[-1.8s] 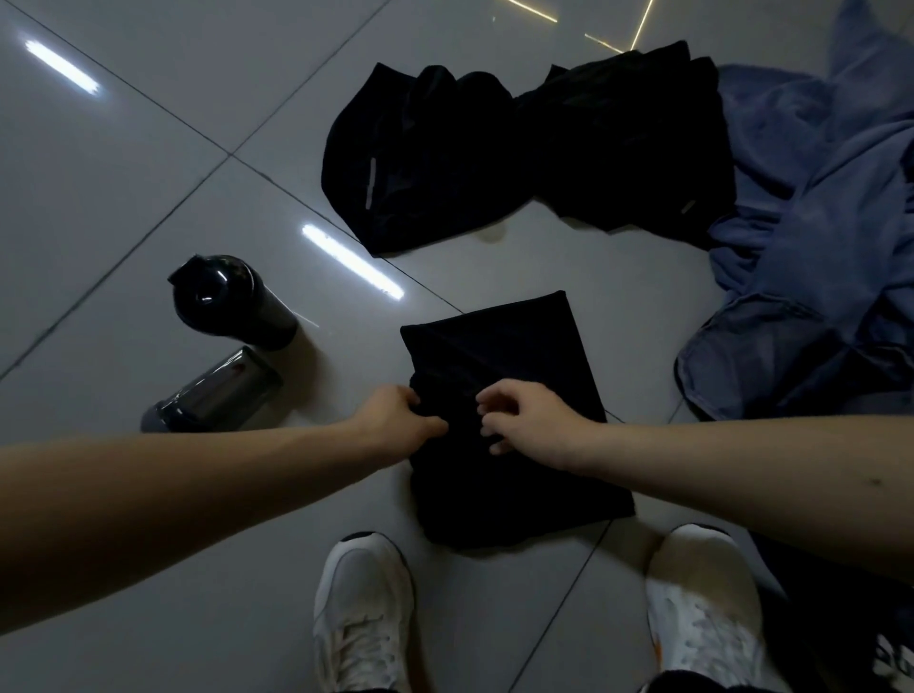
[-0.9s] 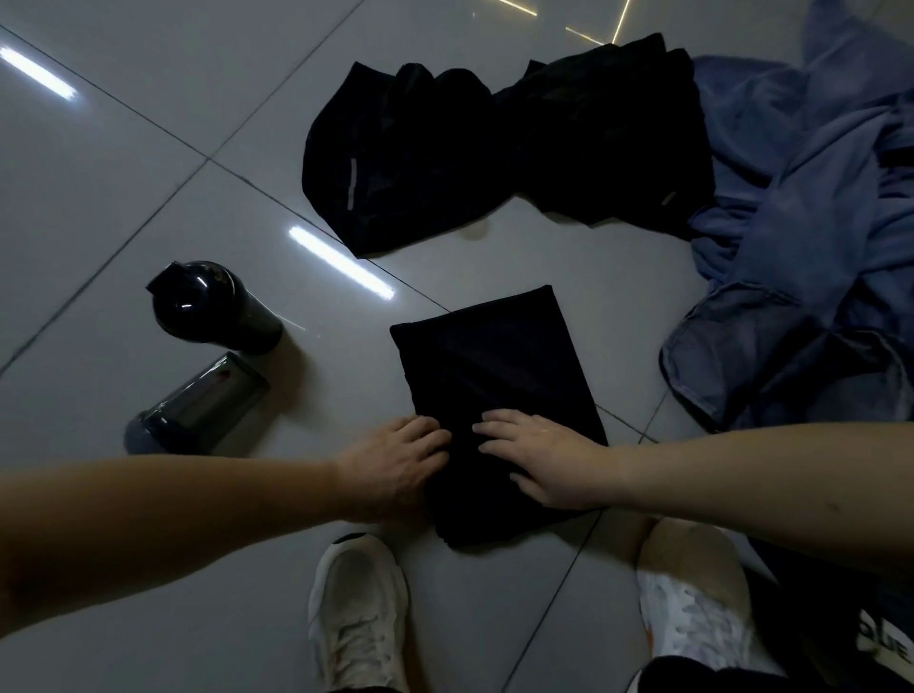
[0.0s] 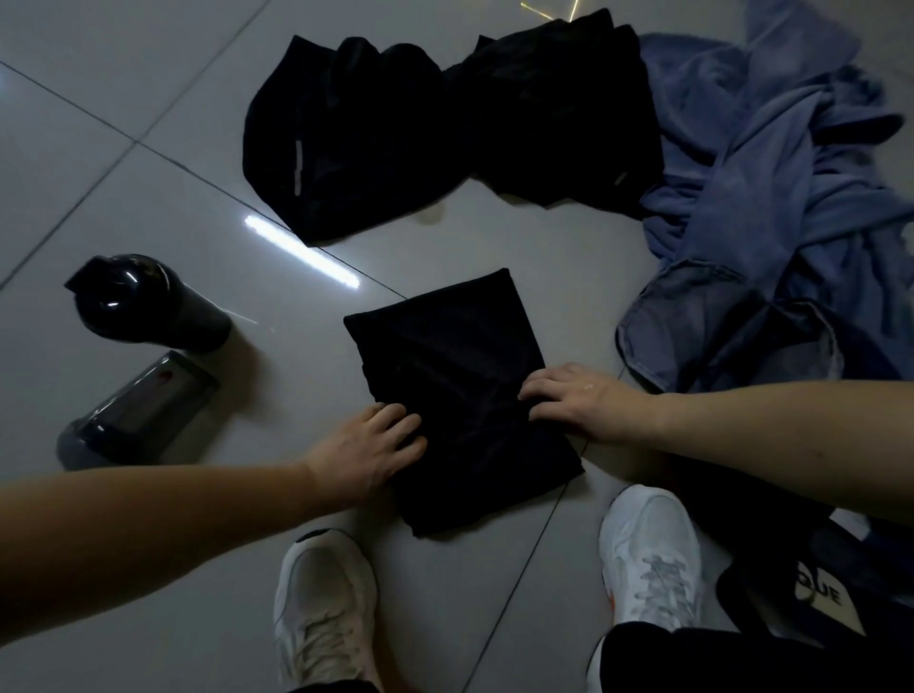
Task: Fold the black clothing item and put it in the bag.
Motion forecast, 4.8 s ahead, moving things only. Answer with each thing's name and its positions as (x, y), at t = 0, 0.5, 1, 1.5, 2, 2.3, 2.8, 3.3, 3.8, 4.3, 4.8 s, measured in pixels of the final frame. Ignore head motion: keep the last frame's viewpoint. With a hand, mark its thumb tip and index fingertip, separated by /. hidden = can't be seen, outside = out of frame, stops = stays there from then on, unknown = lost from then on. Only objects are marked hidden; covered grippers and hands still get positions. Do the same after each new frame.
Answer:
black folded garment: (464, 400) (457, 395) (442, 340) (438, 336) (428, 340) (428, 343) (421, 337) (437, 315) (459, 304) (453, 313) (559, 261)
left hand: (387, 470)/(415, 438) (396, 437)/(411, 423) (384, 355)/(390, 352) (368, 342)/(373, 359) (346, 338)/(337, 350) (387, 333)/(339, 344) (374, 328)/(341, 328) (420, 317)/(401, 294) (422, 308)/(431, 269) (446, 306)/(423, 291) (554, 255)/(509, 214)
right hand: (549, 415)/(532, 413) (547, 408)/(531, 404) (505, 318)/(513, 338) (510, 308)/(520, 330) (504, 312)/(519, 336) (462, 315)/(517, 313) (474, 317)/(498, 315) (440, 290)/(458, 289) (435, 294)/(452, 287) (484, 306)/(474, 300) (585, 269)/(600, 187)

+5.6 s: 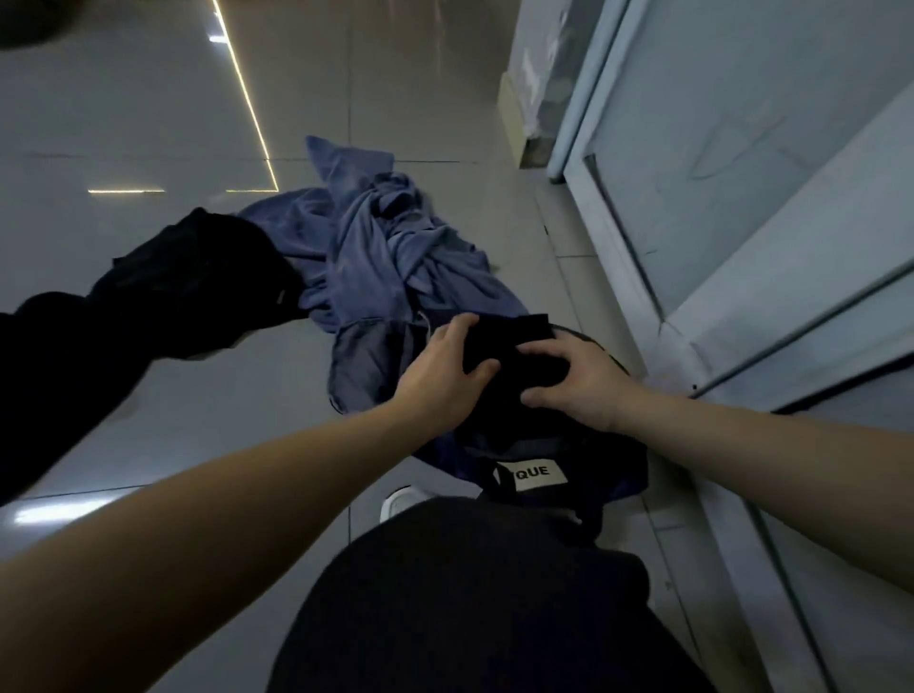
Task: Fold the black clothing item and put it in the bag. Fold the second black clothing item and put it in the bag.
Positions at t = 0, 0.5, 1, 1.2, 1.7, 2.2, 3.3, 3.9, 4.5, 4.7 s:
black folded garment: (511, 369) (508, 421) (501, 438) (499, 439) (497, 431) (492, 395) (486, 398) (474, 398) hidden hidden
navy duffel bag: (536, 436) (528, 409) (528, 416) (529, 417) (530, 416) (526, 417) (532, 423) (526, 427) (511, 417) (499, 394)
left hand: (493, 360)/(476, 318) (439, 405)/(436, 388) (439, 412)/(429, 395) (438, 402)/(437, 391) (449, 383)/(446, 392) (446, 339)/(444, 353) (454, 387)/(458, 383) (449, 415)/(451, 365) (411, 376)/(421, 354) (342, 358)/(349, 343)
right hand: (519, 398)/(517, 350) (522, 434)/(526, 398) (513, 444)/(515, 408) (513, 443)/(514, 408) (512, 442)/(514, 407) (501, 408)/(498, 374) (478, 431)/(479, 385) (475, 439)/(464, 412) (466, 378)/(458, 362) (394, 334)/(386, 326)

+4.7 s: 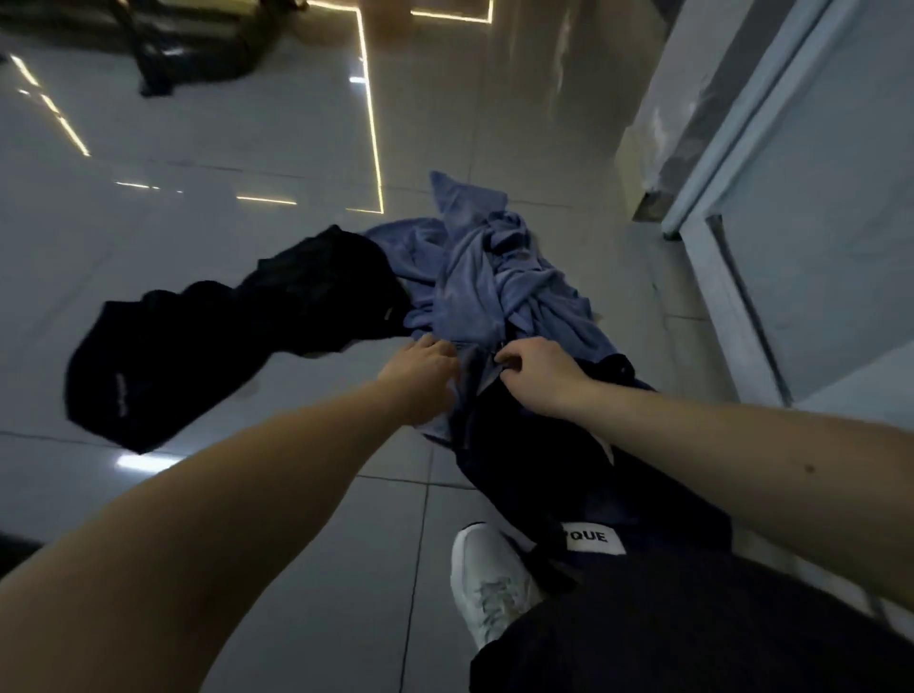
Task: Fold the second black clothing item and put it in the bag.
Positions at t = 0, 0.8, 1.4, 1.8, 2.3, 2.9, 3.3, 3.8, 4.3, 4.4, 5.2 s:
black drawstring shorts: (317, 293) (317, 295) (323, 306) (310, 288) (243, 335) (205, 445) (240, 434) (237, 402) (194, 396) (193, 387) (283, 423)
left hand: (452, 384)/(459, 371) (274, 340)/(270, 325) (279, 343)/(281, 328) (228, 258)/(224, 264) (74, 129)/(66, 152) (102, 318)/(115, 347) (168, 333)/(150, 315) (220, 372)/(165, 334) (68, 315)/(43, 310) (67, 301)/(47, 295) (186, 356)/(141, 343)
right hand: (506, 370)/(498, 361) (302, 311)/(324, 292) (310, 360)/(316, 354) (307, 248)/(315, 265) (172, 91)/(200, 102) (162, 454)/(145, 376) (191, 335)/(189, 340) (224, 318)/(215, 306) (237, 353)/(231, 340) (209, 377)/(202, 331) (206, 347)/(231, 351)

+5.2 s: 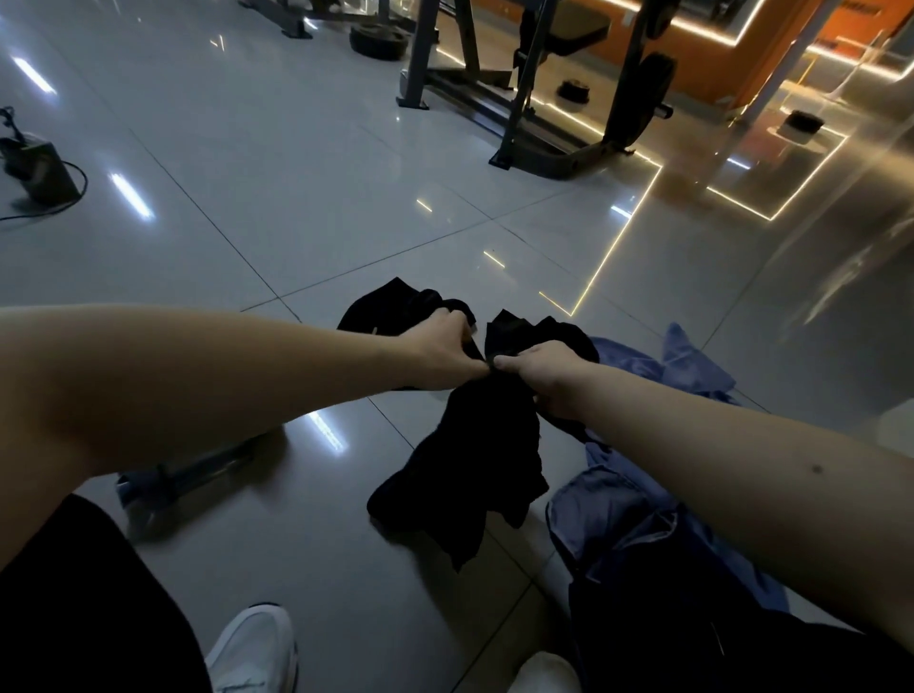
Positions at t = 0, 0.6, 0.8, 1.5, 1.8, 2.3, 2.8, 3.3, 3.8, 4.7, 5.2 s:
black drawstring shorts: (476, 443) (466, 406) (450, 407) (467, 427) (471, 424) (457, 403) (473, 354) (499, 337) (502, 336) (493, 375) (485, 356)
left hand: (492, 365)/(463, 336) (476, 350)/(464, 353) (467, 323)/(456, 334) (500, 367)/(481, 344) (452, 349)/(456, 358) (466, 274)/(468, 280) (462, 222)/(460, 236) (404, 212)/(414, 209) (398, 215)/(398, 225) (392, 254)/(418, 260) (395, 243)/(413, 257)
right hand: (493, 363)/(501, 375) (531, 362)/(525, 362) (525, 395)/(508, 359) (513, 350)/(501, 346) (519, 342)/(510, 346) (507, 321)/(490, 356) (567, 347)/(573, 358) (660, 294)/(715, 277) (627, 291)/(610, 292) (633, 308)/(630, 302) (605, 300)/(599, 297)

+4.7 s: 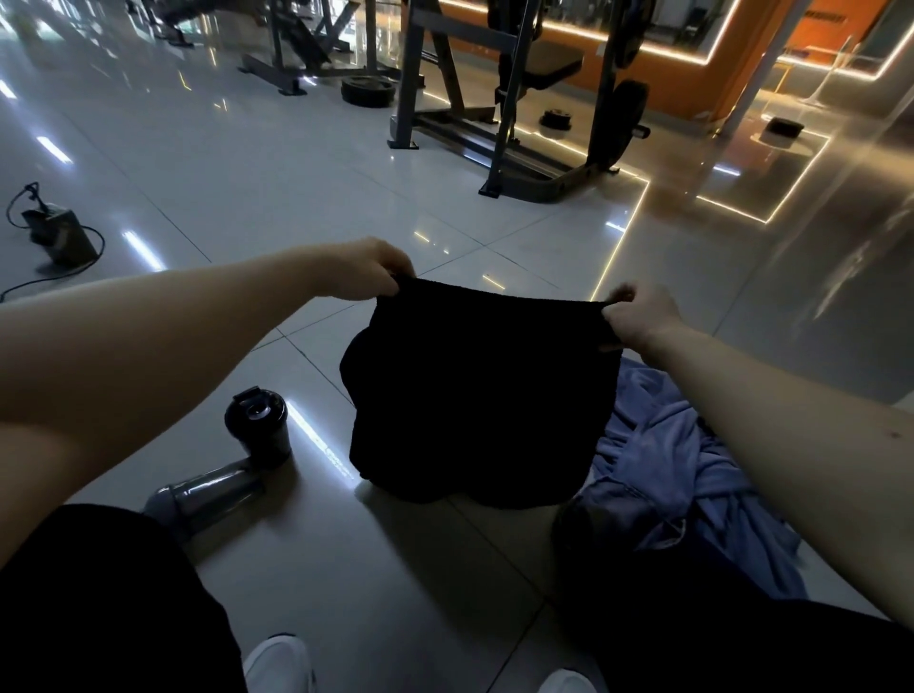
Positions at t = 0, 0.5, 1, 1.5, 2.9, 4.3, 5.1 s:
black drawstring shorts: (486, 393) (476, 376) (461, 399) (458, 389) (476, 430) (461, 389) (493, 411)
left hand: (382, 288)/(407, 291) (385, 277)/(402, 288) (404, 331)/(393, 318) (446, 289)/(453, 282) (417, 339)/(428, 332) (449, 320)/(480, 299) (456, 328)/(443, 325)
right hand: (612, 319)/(608, 315) (585, 314)/(578, 312) (563, 334)/(579, 342) (564, 355)/(568, 351) (511, 316)/(537, 341) (511, 344)/(517, 335) (524, 341)/(527, 326)

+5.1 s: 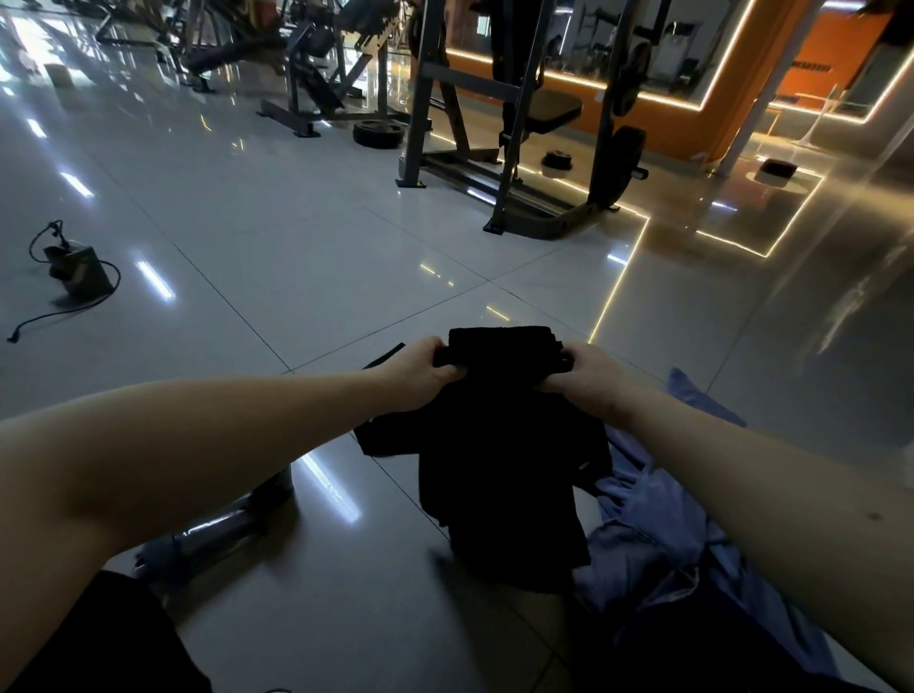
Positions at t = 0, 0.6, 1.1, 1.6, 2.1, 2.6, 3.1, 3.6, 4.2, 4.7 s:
black drawstring shorts: (500, 454) (498, 361) (467, 496) (458, 561) (459, 561) (461, 556) (458, 553) (456, 543) (457, 577) (458, 573)
left hand: (462, 370)/(450, 367) (476, 289)/(467, 285) (440, 492)/(431, 474) (418, 649)/(413, 621) (429, 579)/(418, 573) (431, 553)/(417, 539) (423, 645)/(450, 588) (436, 612)/(443, 591) (437, 519)/(441, 506) (453, 608)/(456, 546)
right hand: (530, 385)/(533, 369) (543, 327)/(549, 311) (509, 519)/(511, 494) (496, 662)/(494, 640) (486, 608)/(486, 598) (484, 577)/(499, 580) (464, 671)/(460, 592) (475, 615)/(467, 586) (483, 552)/(481, 536) (474, 598)/(478, 551)

